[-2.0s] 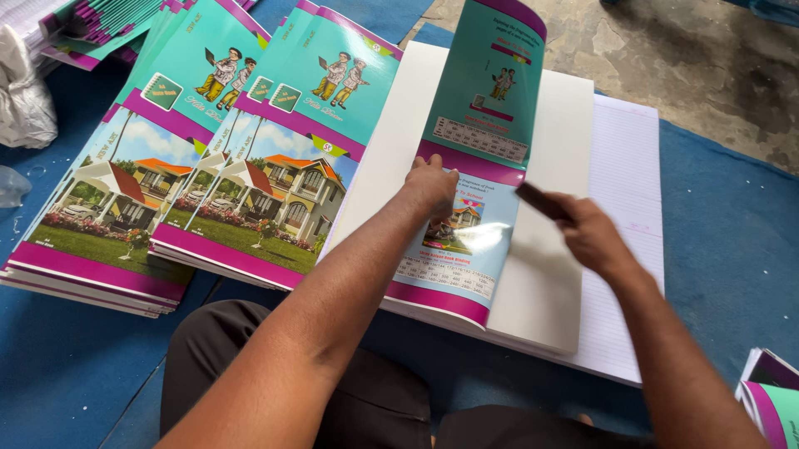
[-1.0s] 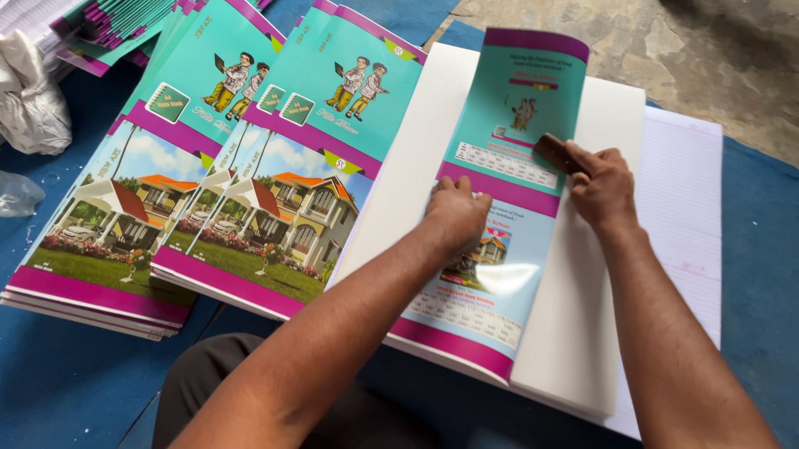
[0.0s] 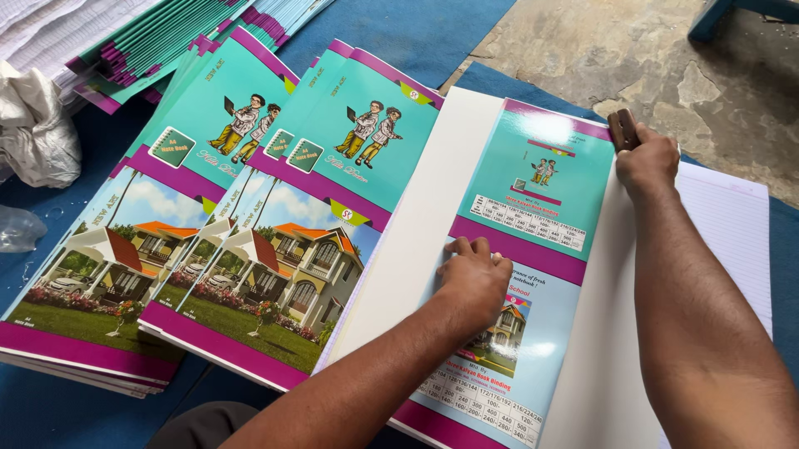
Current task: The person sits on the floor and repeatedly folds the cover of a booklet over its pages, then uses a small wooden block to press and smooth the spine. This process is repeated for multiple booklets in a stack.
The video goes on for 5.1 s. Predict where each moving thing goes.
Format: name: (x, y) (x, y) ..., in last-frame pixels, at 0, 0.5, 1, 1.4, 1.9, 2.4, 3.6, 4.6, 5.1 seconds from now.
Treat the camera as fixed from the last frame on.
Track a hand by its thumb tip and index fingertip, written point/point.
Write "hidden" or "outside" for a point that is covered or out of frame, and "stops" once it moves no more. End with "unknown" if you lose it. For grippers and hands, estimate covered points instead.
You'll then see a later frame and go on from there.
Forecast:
small brown wooden block: (624, 132) (609, 159) (595, 224) (582, 308) (567, 436) outside outside outside outside
teal and purple covered booklet: (517, 252) (520, 248) (523, 245) (520, 246) (524, 254) (523, 261) (517, 268) (475, 249) (407, 224)
left hand: (484, 308)/(496, 255) (487, 296)/(497, 252) (470, 320)/(496, 246) (471, 302)/(491, 236) (470, 306)/(486, 236) (474, 300)/(484, 242) (559, 366)/(529, 305) (482, 280)/(486, 269) (356, 225)/(363, 189)
right hand: (627, 155)/(635, 124) (618, 181)/(619, 145) (607, 237)/(599, 199) (592, 304)/(579, 264) (577, 404)/(547, 366) outside/(534, 433) (726, 436)/(753, 406) (624, 410)/(651, 395) (621, 398)/(646, 393)

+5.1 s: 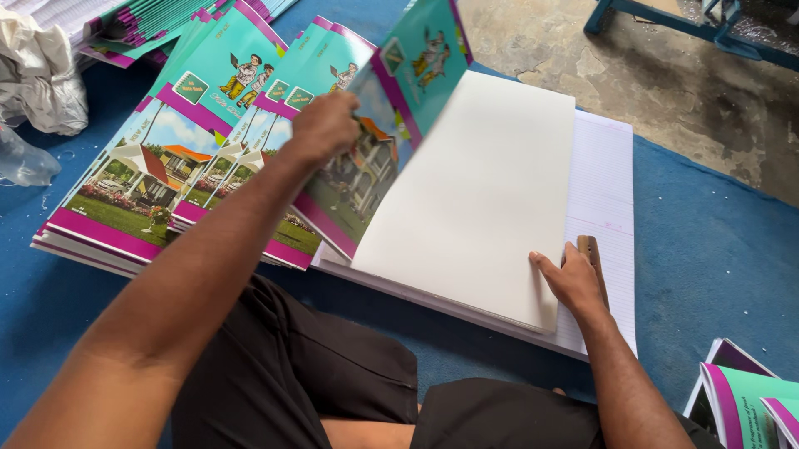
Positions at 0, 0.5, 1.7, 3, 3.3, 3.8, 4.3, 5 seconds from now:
teal and purple covered booklet: (387, 125) (329, 130) (314, 133) stops
teal and purple covered booklet: (472, 197) (472, 197) (470, 178) stops
left hand: (351, 128)/(355, 106) (271, 133)/(282, 117) (347, 156)/(338, 156) (361, 165)/(357, 165) (359, 166)/(354, 165) (362, 160)/(350, 151) (358, 214)/(347, 214) (350, 231)/(346, 217)
right hand: (534, 256)/(552, 258) (535, 257)/(551, 259) (554, 232)/(564, 224) (555, 234)/(558, 221) (541, 247)/(554, 236) (544, 241)/(553, 227) (543, 242)/(548, 232) (545, 246)/(548, 236)

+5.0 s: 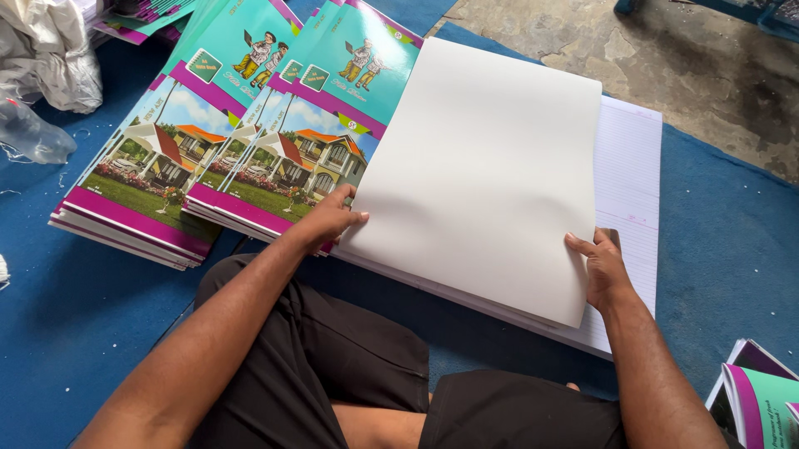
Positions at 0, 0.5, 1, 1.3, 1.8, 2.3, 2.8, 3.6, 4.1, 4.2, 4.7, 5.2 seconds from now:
teal and purple covered booklet: (487, 170) (488, 171) (488, 170) (490, 171) (494, 172) (500, 170) (505, 175) (516, 171) (531, 152) (522, 143) (494, 134) (492, 140)
left hand: (366, 215)/(362, 201) (368, 220)/(353, 205) (366, 218)/(352, 197) (360, 215)/(356, 221) (393, 241)/(392, 248) (383, 219)/(387, 218) (383, 188)/(384, 188) (414, 187)/(416, 182) (457, 170)/(444, 174) (461, 148)/(448, 171) (456, 157)/(444, 165) (446, 165)/(427, 161)
right hand: (566, 237)/(570, 226) (567, 237)/(571, 227) (567, 238)/(571, 228) (569, 238)/(572, 228) (567, 237)/(571, 227) (571, 238)/(579, 225) (592, 240)/(617, 217) (625, 194)/(635, 184) (527, 177)/(525, 145) (505, 175)/(505, 147) (477, 162)/(474, 142) (489, 154)/(523, 122)

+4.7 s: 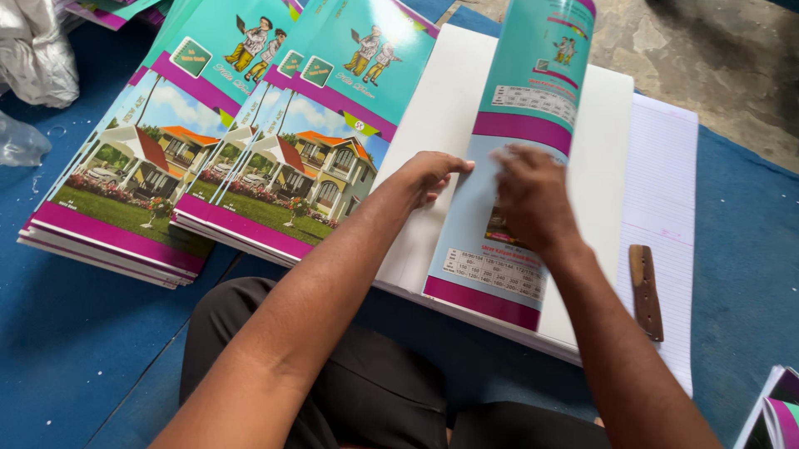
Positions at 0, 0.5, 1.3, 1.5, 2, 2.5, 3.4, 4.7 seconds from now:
small brown wooden block: (645, 292) (645, 292) (645, 292) (645, 292) (645, 292) (645, 292) (645, 292) (549, 209)
teal and purple covered booklet: (518, 143) (514, 148) (508, 156) (510, 157) (511, 159) (507, 158) (510, 160) (513, 161)
left hand: (472, 165)/(458, 174) (461, 174)/(439, 168) (435, 174)/(432, 166) (435, 174)/(433, 163) (480, 192)/(482, 179) (491, 233)/(491, 173) (485, 237)/(486, 177) (484, 232)/(489, 176)
right hand: (501, 178)/(496, 155) (511, 166)/(549, 129) (494, 175)/(531, 137) (495, 177)/(531, 139) (495, 177)/(528, 142) (499, 178)/(528, 147) (623, 250)/(640, 240) (554, 226)/(545, 197)

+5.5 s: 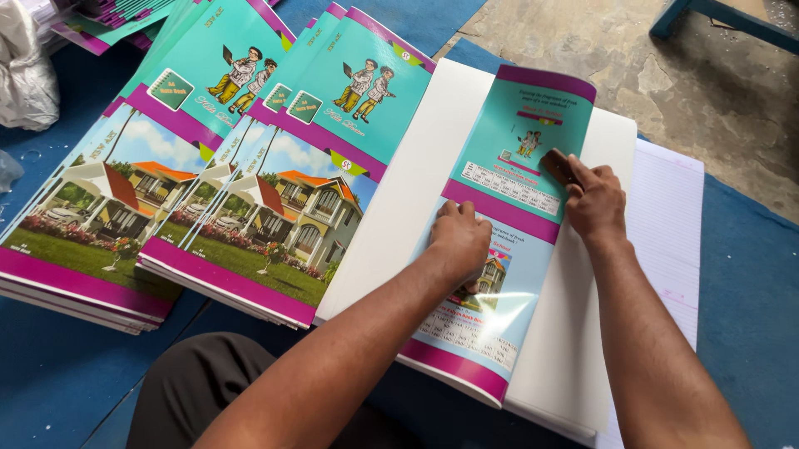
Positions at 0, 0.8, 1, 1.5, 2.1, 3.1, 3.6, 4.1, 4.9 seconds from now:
small brown wooden block: (566, 171) (588, 119) (593, 118) (577, 146) (550, 213) (518, 375) (524, 380) (666, 353) (665, 367)
teal and purple covered booklet: (501, 213) (497, 212) (497, 213) (499, 211) (498, 214) (501, 223) (503, 220) (501, 222) (483, 213)
left hand: (469, 295)/(476, 223) (465, 294)/(472, 222) (464, 296)/(471, 220) (466, 291)/(474, 223) (468, 291)/(476, 216) (467, 289)/(474, 216) (482, 270)/(482, 248) (542, 321)/(518, 247) (517, 273)/(513, 276)
right hand: (572, 187)/(572, 158) (587, 134)/(599, 112) (591, 132)/(603, 109) (579, 162)/(583, 135) (555, 227)/(552, 196) (532, 387)/(504, 359) (544, 390)/(510, 364) (667, 344)/(682, 321) (592, 323)/(615, 326)

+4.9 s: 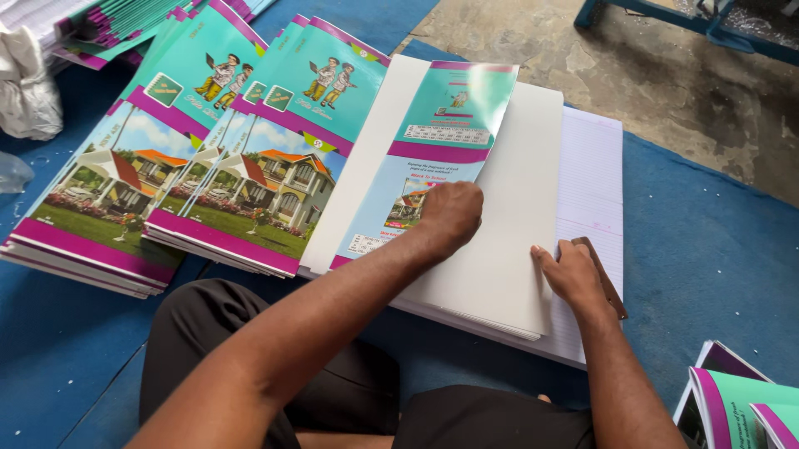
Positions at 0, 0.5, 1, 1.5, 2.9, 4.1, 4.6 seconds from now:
teal and purple covered booklet: (433, 160) (404, 137) (353, 132) (301, 131) stops
teal and purple covered booklet: (489, 212) (489, 212) (489, 212) (489, 212) (455, 183) (454, 149) (421, 138)
left hand: (467, 208)/(465, 212) (421, 157)/(424, 158) (335, 125)/(331, 99) (250, 132)/(252, 113) (364, 191)/(360, 189) (407, 189)/(400, 183) (416, 172)/(411, 177)
right hand: (535, 247)/(556, 251) (534, 252)/(545, 253) (526, 252)/(544, 258) (520, 250)/(547, 260) (558, 243)/(584, 225) (468, 200)/(469, 163) (417, 198)/(422, 177)

